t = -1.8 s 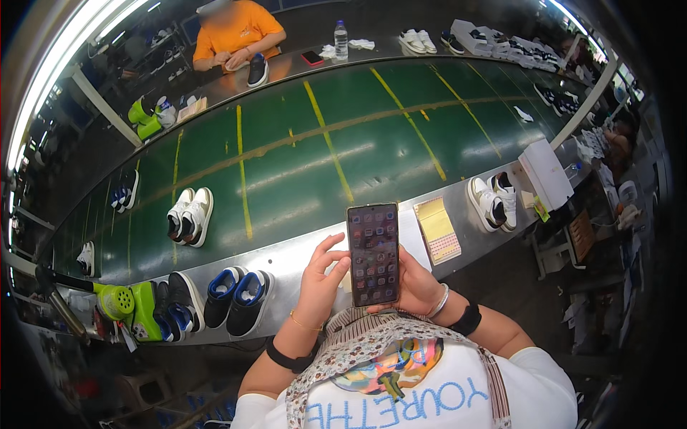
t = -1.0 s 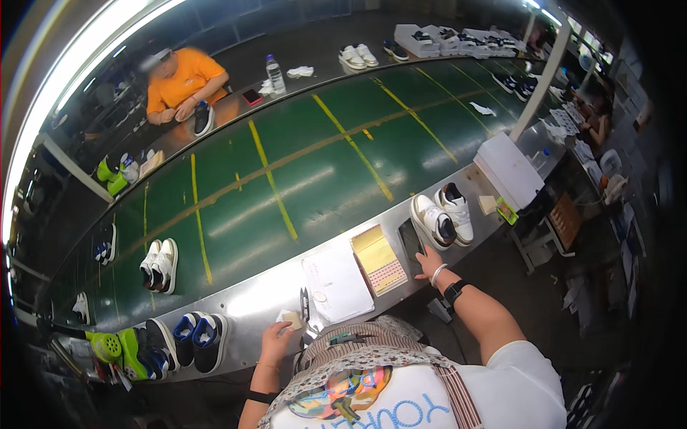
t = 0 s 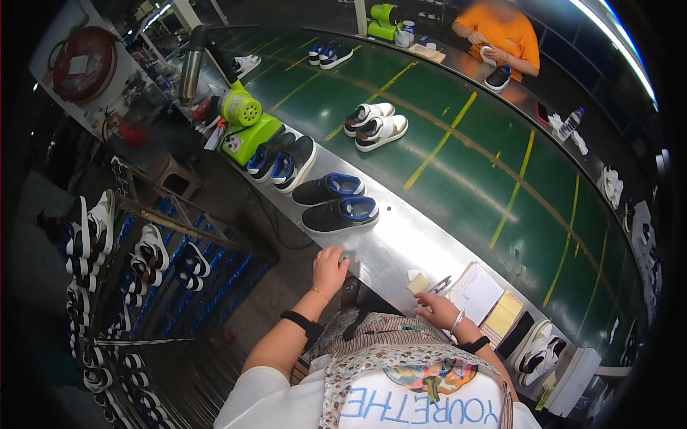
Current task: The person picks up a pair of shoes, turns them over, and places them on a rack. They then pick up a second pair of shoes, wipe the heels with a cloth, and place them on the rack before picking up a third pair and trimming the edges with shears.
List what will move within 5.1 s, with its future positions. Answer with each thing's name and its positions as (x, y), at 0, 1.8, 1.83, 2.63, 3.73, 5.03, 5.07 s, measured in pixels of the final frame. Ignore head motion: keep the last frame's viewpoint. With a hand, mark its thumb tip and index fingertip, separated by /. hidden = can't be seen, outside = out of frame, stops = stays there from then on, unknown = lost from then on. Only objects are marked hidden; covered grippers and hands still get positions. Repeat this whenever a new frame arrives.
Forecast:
black sneaker with blue lining: (327, 189) (304, 176) (304, 176) (348, 186) (330, 192) (339, 220) (328, 226)
black sneaker with blue lining: (340, 214) (400, 177) (399, 177) (398, 184) (386, 194) (369, 226) (361, 228)
left hand: (347, 263)/(342, 249) (285, 191)/(313, 178) (286, 190)/(314, 177) (309, 194)/(336, 179) (299, 188)/(316, 184) (371, 262)/(364, 245) (362, 258)/(354, 243)
right hand: (418, 312)/(418, 298) (417, 199)/(392, 187) (416, 197)/(392, 185) (440, 203)/(400, 186) (410, 213)/(412, 191) (416, 252)/(416, 242) (412, 249)/(411, 239)

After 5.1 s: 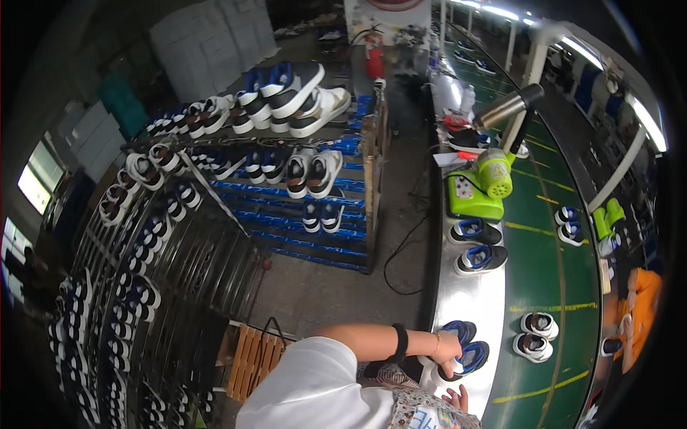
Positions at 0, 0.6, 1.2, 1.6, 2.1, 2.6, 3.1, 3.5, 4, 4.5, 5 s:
black sneaker with blue lining: (456, 334) (181, 178) (212, 91) (212, 81) hidden hidden hidden hidden hidden hidden hidden
black sneaker with blue lining: (467, 359) (217, 168) (232, 103) (223, 100) hidden hidden hidden hidden hidden hidden hidden
white and gold sneaker: (539, 325) (539, 325) (539, 325) (539, 325) (539, 325) (540, 345) (484, 330) (472, 332) (494, 322) (501, 323) (515, 318)
white and gold sneaker: (532, 347) (532, 347) (532, 347) (532, 347) (532, 347) (539, 366) (495, 352) (484, 354) (499, 359) (506, 356) (522, 360)
left hand: (444, 377)/(449, 359) (236, 205)/(215, 197) (221, 124)/(221, 111) (214, 99)/(214, 86) (413, 223)/(423, 213) (434, 290)/(447, 282) (451, 326)/(468, 317) (441, 338)/(464, 319) (469, 319)/(476, 323) (481, 319)/(485, 326) (497, 301)/(500, 317)
right hand: (457, 395)/(462, 387) (438, 319)/(439, 313) (420, 281)/(422, 276) (416, 280)/(420, 277) (460, 331)/(467, 325) (516, 349)/(528, 350) (442, 352)/(453, 349) (453, 374)/(465, 377) (473, 373)/(475, 364) (479, 370)/(482, 360) (496, 391)/(499, 369)

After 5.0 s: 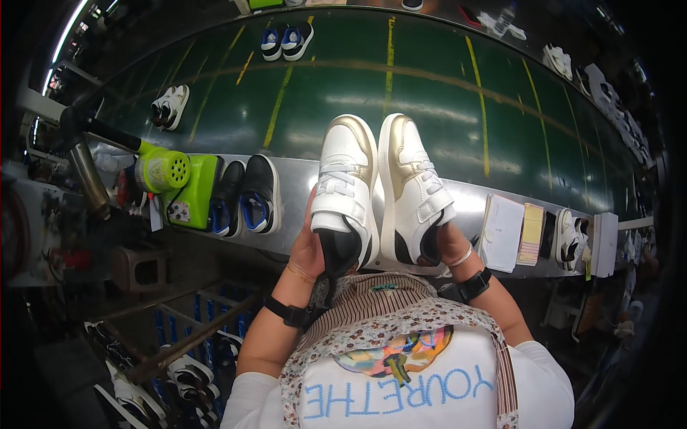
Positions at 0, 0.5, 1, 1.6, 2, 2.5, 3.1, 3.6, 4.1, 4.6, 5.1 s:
white and gold sneaker: (346, 193) (357, 204) (333, 200) (332, 197) (337, 197) (345, 196) (336, 201) stops
white and gold sneaker: (414, 190) (413, 196) (401, 193) (400, 190) (404, 187) (403, 189) (401, 190) (416, 229) (388, 251) (386, 268) (363, 296)
small pale wiping pad: hidden hidden hidden hidden hidden hidden hidden (466, 230) (477, 219) (404, 265) (382, 306)
left hand: (315, 219)/(340, 201) (326, 212)/(344, 191) (309, 191)/(323, 177) (319, 193)/(320, 172) (316, 193)/(343, 187) (333, 194)/(352, 190) (338, 233)/(327, 203) (385, 276)/(390, 187) (357, 305)/(352, 209) (386, 317)/(357, 227) (386, 332)/(371, 256)
right hand: (447, 216)/(414, 194) (450, 211)/(412, 188) (431, 189)/(416, 172) (428, 185)/(412, 168) (420, 174)/(393, 179) unknown

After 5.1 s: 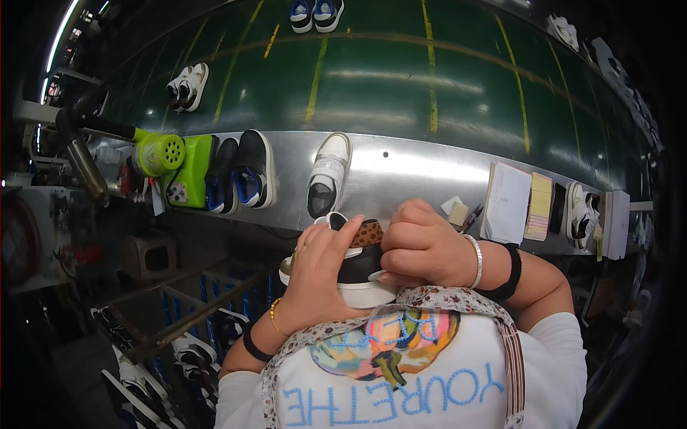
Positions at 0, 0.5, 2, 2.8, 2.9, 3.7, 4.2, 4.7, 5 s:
white and gold sneaker: (350, 262) (354, 263) (354, 260) (356, 259) (359, 256) (352, 258) (354, 258) (349, 255) (344, 221)
small pale wiping pad: (377, 277) (377, 281) (382, 271) (370, 271) (392, 266) (370, 272) (368, 270) (383, 265) (449, 208)
left hand: (384, 307)/(363, 220) (383, 302)/(372, 219) (378, 302)/(371, 216) (379, 300)/(373, 216) (379, 301)/(371, 216) (375, 299)/(370, 219) (374, 299)/(374, 222) (366, 298)/(353, 213) (359, 272)/(340, 189)
right hand: (386, 280)/(395, 267) (381, 282)/(392, 271) (381, 273)/(393, 263) (380, 273)/(395, 264) (390, 270)/(405, 260) (376, 272)/(390, 263) (369, 274)/(382, 263) (389, 263)/(402, 253) (445, 202)/(449, 201)

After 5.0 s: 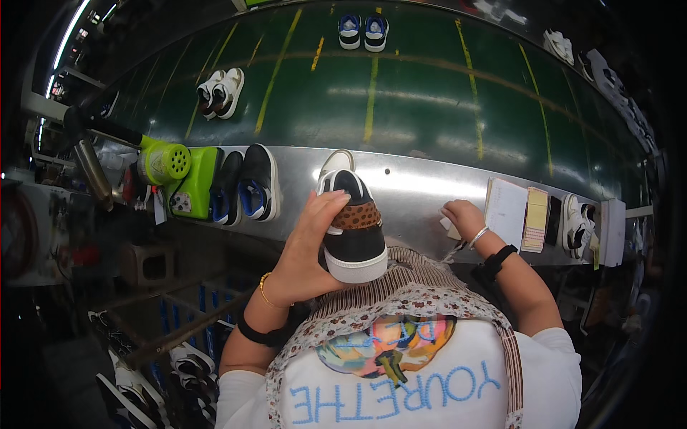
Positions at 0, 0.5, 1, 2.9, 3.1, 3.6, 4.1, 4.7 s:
white and gold sneaker: (334, 167) (334, 167) (334, 167) (317, 193) (327, 189) (341, 187) (389, 125) (387, 114)
white and gold sneaker: (352, 230) (390, 203) (339, 166) (346, 196) (382, 173) (377, 172) (371, 175) (365, 164)
left hand: (364, 279)/(350, 198) (371, 273)/(346, 170) (296, 186)/(311, 162) (319, 220)/(300, 185) (324, 215)/(309, 201) (340, 226)/(332, 207) (296, 236)/(283, 219) (298, 238)/(281, 216)
right hand: (444, 216)/(447, 215) (420, 216)/(424, 171) (370, 228)/(381, 160) (359, 196)/(351, 177) (393, 216)/(375, 207) (368, 225)/(367, 206) (453, 158)/(410, 150) (445, 149)/(401, 145)

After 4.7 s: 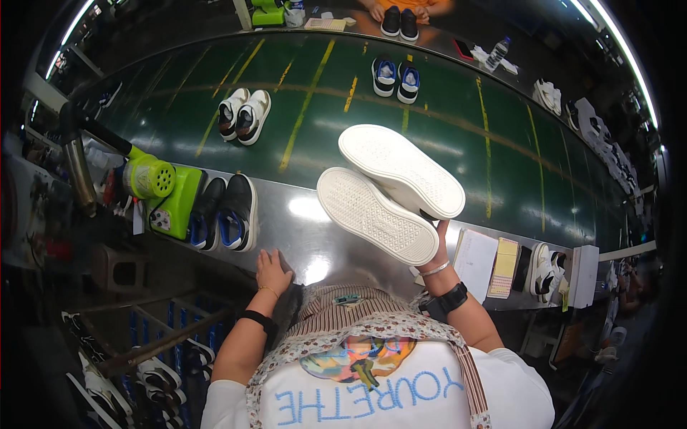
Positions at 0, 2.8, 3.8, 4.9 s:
white and gold sneaker: (401, 171) (480, 154) stops
white and gold sneaker: (377, 217) (498, 160) stops
white and gold sneaker: (233, 114) (302, 200) (283, 223) (268, 217)
white and gold sneaker: (253, 117) (364, 202) (360, 203) (309, 241)
left hand: (290, 275)/(274, 251) (295, 228)/(309, 211) (277, 234)/(269, 203) (271, 256)/(284, 229)
right hand: (450, 209)/(408, 200) (366, 220)/(359, 204) (367, 219)/(354, 206) (395, 267)/(400, 261)

